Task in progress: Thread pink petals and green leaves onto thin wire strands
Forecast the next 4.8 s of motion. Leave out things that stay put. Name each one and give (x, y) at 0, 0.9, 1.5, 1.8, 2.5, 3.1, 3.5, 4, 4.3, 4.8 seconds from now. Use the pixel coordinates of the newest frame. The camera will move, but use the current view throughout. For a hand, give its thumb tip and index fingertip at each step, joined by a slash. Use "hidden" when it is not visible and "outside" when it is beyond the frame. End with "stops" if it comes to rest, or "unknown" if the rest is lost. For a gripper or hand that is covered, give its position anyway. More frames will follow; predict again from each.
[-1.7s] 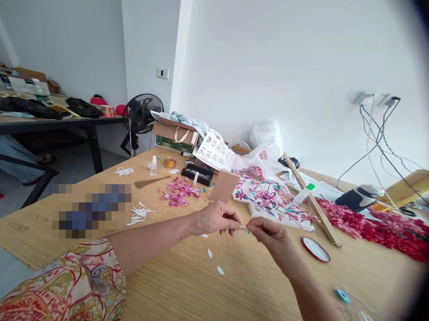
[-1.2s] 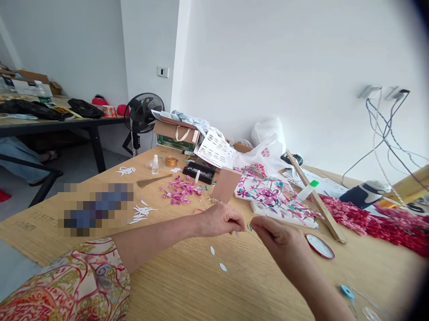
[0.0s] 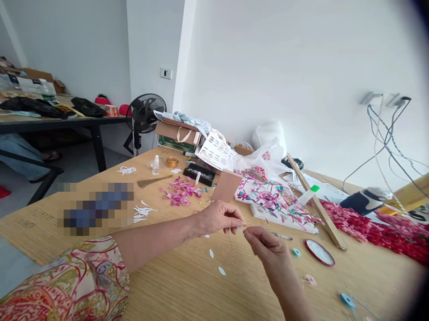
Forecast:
thin wire strand with small leaf-shaped petals: (242, 229) (246, 232) (245, 233) (242, 226) (235, 219) stops
left hand: (248, 225)/(244, 228) (243, 239)/(244, 245) (250, 231)/(247, 232) (250, 220)/(244, 223) (240, 215)/(237, 218) (236, 211)/(235, 215) (238, 214)/(237, 217) (238, 213)/(235, 217) (235, 216)/(233, 220) (232, 210)/(233, 214)
right hand: (245, 233)/(243, 239) (252, 234)/(251, 242) (248, 231)/(249, 239) (249, 229)/(248, 234) (249, 218)/(241, 220) (236, 214)/(235, 217) (234, 216)/(235, 217) (237, 213)/(236, 220) stops

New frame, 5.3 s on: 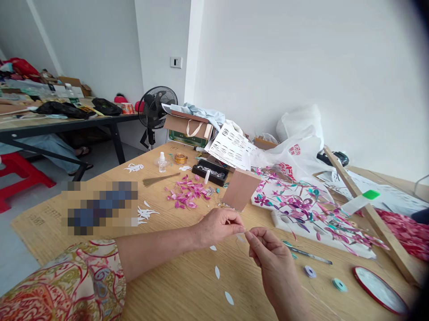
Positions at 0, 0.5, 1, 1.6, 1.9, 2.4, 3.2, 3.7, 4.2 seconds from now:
left hand: (245, 230)/(242, 234) (240, 220)/(242, 222) (247, 231)/(247, 234) (248, 232)/(248, 234) (248, 232)/(249, 235) (245, 228)/(245, 232) (240, 224)/(242, 228) (240, 231)/(238, 236) (251, 234)/(249, 235)
right hand: (247, 230)/(248, 238) (248, 231)/(249, 238) (250, 231)/(250, 238) (250, 230)/(251, 237) (250, 231)/(250, 238) (246, 230)/(246, 238) (242, 232)/(240, 239) (243, 239)/(241, 247) (251, 237)/(248, 245)

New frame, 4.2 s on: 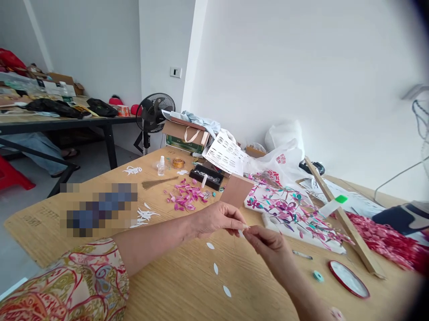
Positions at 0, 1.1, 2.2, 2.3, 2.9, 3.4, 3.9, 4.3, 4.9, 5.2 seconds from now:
thin wire strand with small leaf-shaped petals: (243, 231) (246, 238) (243, 232) (241, 230) (249, 237) (249, 245) (243, 231) (248, 242) (244, 234) (247, 236)
left hand: (249, 229)/(246, 231) (241, 239)/(244, 244) (249, 229)/(247, 231) (245, 226)/(244, 230) (255, 237)/(251, 238) (245, 246)/(246, 251) (244, 228)/(243, 233) (252, 242)/(249, 244) (244, 235)/(242, 241) (253, 236)/(249, 238)
right hand: (247, 234)/(244, 241) (255, 239)/(249, 245) (249, 238)/(244, 243) (247, 242)/(241, 246) (254, 235)/(250, 244) (256, 242)/(253, 252) (248, 242)/(242, 247) (254, 233)/(252, 242) (250, 238)/(248, 249) (252, 229)/(252, 239)

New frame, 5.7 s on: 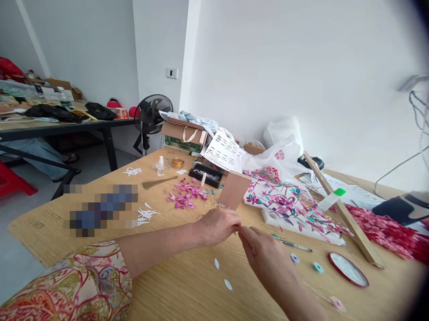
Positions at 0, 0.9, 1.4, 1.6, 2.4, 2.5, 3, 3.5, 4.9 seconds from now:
thin wire strand with small leaf-shaped petals: (239, 228) (238, 219) (239, 221) (240, 220) (240, 222) (240, 222) (237, 221) (240, 226) (238, 223)
left hand: (239, 228)/(239, 234) (240, 216)/(239, 220) (239, 218)/(239, 222) (240, 219)/(241, 219) (241, 219)/(240, 221) (241, 219)/(240, 221) (237, 217)/(238, 219) (236, 225)/(238, 230) (239, 220)/(239, 224)
right hand: (245, 233)/(243, 244) (240, 220)/(241, 226) (242, 218)/(243, 224) (243, 218)/(244, 224) (242, 220)/(243, 225) (242, 220)/(243, 225) (239, 220)/(239, 227) (241, 225)/(238, 232) (241, 232)/(240, 241)

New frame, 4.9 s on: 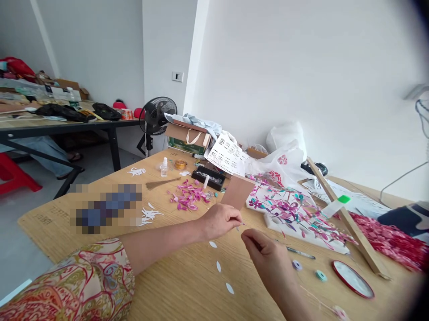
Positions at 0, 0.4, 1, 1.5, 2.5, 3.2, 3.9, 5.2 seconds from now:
thin wire strand with small leaf-shaped petals: (241, 226) (246, 238) (243, 232) (241, 229) (240, 227) (240, 230) stops
left hand: (242, 224)/(242, 227) (250, 240)/(250, 240) (240, 233)/(242, 238) (245, 227)/(244, 228) (241, 225)/(241, 228) (247, 228)/(244, 229) (249, 233)/(246, 233) (239, 230)/(241, 234)
right hand: (244, 236)/(243, 244) (250, 230)/(249, 238) (250, 236)/(245, 243) (242, 234)/(238, 241) (243, 236)/(238, 242) (243, 234)/(239, 240) (247, 233)/(244, 238) (247, 238)/(242, 243)

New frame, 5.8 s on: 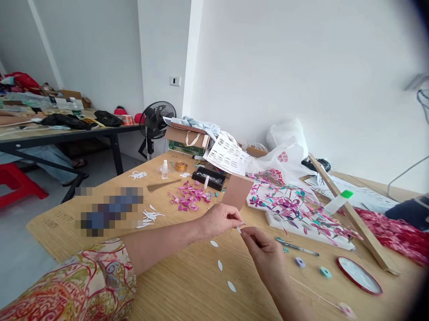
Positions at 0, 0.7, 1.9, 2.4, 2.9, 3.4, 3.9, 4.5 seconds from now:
left hand: (243, 225)/(242, 227) (250, 232)/(248, 233) (245, 229)/(245, 228) (244, 229)/(246, 226) (244, 229)/(245, 227) (246, 229)/(245, 230) (245, 228)/(244, 230) (242, 225)/(242, 227)
right hand: (241, 233)/(239, 238) (249, 229)/(247, 235) (245, 231)/(247, 231) unknown

